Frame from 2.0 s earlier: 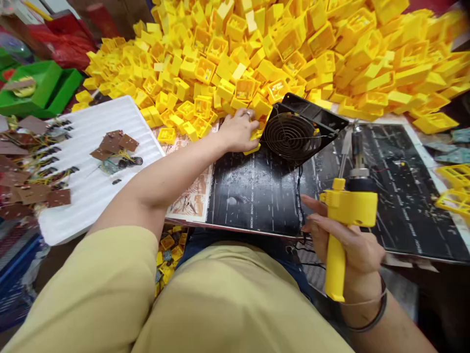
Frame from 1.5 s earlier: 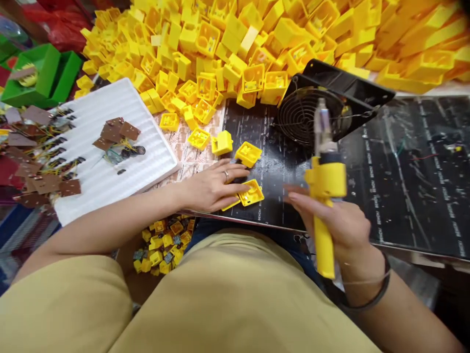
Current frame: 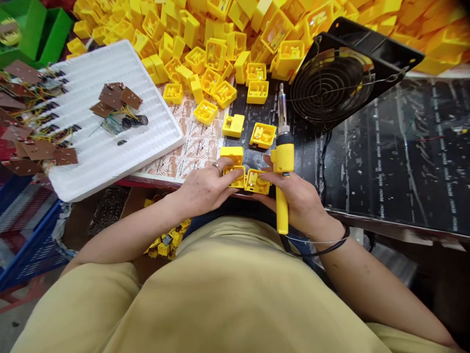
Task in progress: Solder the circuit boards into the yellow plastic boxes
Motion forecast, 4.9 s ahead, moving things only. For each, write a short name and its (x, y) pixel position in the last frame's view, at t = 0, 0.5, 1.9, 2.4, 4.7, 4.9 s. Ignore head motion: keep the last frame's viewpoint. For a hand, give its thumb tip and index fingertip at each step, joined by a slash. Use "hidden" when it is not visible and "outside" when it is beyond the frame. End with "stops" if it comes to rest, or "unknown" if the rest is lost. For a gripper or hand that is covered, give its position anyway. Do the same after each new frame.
yellow soldering gun: (283, 160) (279, 100) (303, 136) (300, 146) hidden (292, 129)
yellow plastic box: (257, 181) (286, 175) stops
yellow plastic box: (234, 176) (260, 169) stops
yellow plastic box: (231, 155) (234, 150) (261, 149) stops
yellow plastic box: (262, 135) (263, 136) (285, 154) stops
yellow plastic box: (233, 126) (233, 126) (207, 169) (238, 169) stops
small wired circuit board: hidden hidden hidden hidden (117, 62) (161, 85)
left hand: (233, 189)/(237, 171) (224, 143)/(233, 136) (205, 145)/(197, 150) (219, 157)/(211, 134) (120, 73)/(114, 68) (157, 84)/(157, 80)
right hand: (257, 199)/(261, 179) (261, 146)/(259, 126) (272, 175)/(275, 158) (262, 193)/(269, 167) unknown

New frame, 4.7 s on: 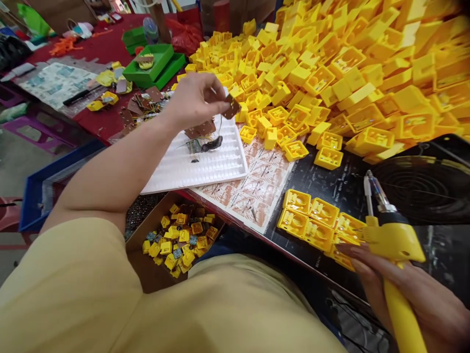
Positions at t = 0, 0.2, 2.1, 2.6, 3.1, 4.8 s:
yellow soldering gun: hidden (391, 221) hidden hidden (362, 272) (367, 269)
small wired circuit board: (231, 106) (270, 138) hidden hidden hidden hidden
left hand: (228, 113)/(226, 108) (266, 136)/(268, 133) (275, 213)/(275, 217) (276, 213)/(275, 218) (280, 215)/(274, 218) (280, 211)/(278, 212)

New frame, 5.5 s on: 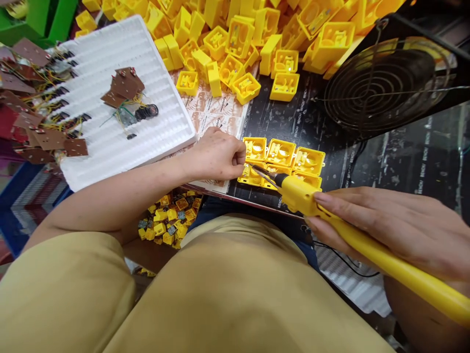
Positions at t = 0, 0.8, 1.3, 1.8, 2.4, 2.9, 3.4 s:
yellow soldering gun: (301, 195) hidden hidden (355, 132) (409, 93) (358, 123) (329, 103)
small wired circuit board: hidden hidden (117, 58) (206, 100) (287, 139) (279, 150) hidden
left hand: (237, 166)/(234, 170) (187, 120)/(193, 108) outside/(110, 27) (189, 12)/(211, 50) (254, 150)/(269, 123) (281, 128)/(301, 122) (231, 140)/(231, 143)

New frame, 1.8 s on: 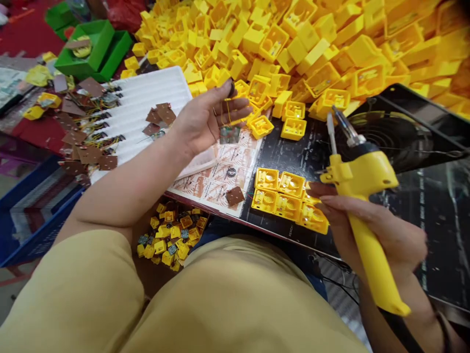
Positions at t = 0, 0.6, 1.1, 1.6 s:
yellow soldering gun: (361, 177) (403, 161) (366, 176) (338, 152)
small wired circuit board: (230, 134) (306, 179) (299, 186) hidden
left hand: (228, 76)/(239, 99) (273, 182)/(286, 160) (303, 170)/(315, 164) (248, 168)/(247, 171)
right hand: (309, 205)/(314, 199) (313, 191)/(354, 188) (282, 197)/(311, 198) (288, 188)/(296, 171)

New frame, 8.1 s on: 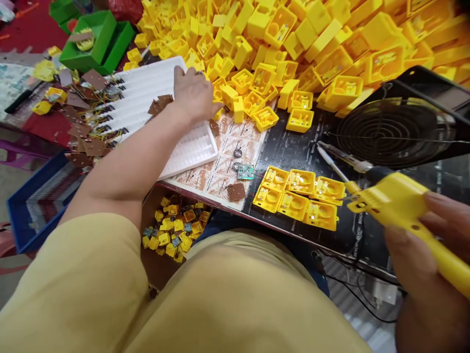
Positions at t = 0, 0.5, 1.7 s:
yellow soldering gun: hidden (384, 162) (370, 237)
small wired circuit board: (214, 126) (227, 121) hidden
left hand: (229, 107)/(213, 113) (244, 99)/(231, 104) (275, 178)/(272, 182)

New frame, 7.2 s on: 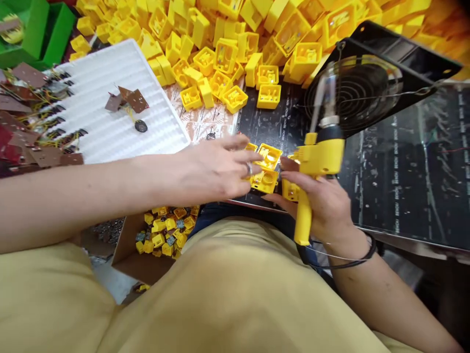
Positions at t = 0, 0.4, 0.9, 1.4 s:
yellow soldering gun: (320, 158) (351, 168) (342, 168) (253, 141)
yellow plastic box: (292, 164) (305, 165) stops
small wired circuit board: hidden hidden (206, 97) (121, 121)
left hand: (241, 168)/(235, 177) (217, 168)/(223, 166) (199, 63)/(198, 54) (147, 103)/(141, 87)
right hand: (270, 192)/(280, 174) (295, 189)/(304, 184) (289, 191)/(293, 187) (247, 173)/(234, 167)

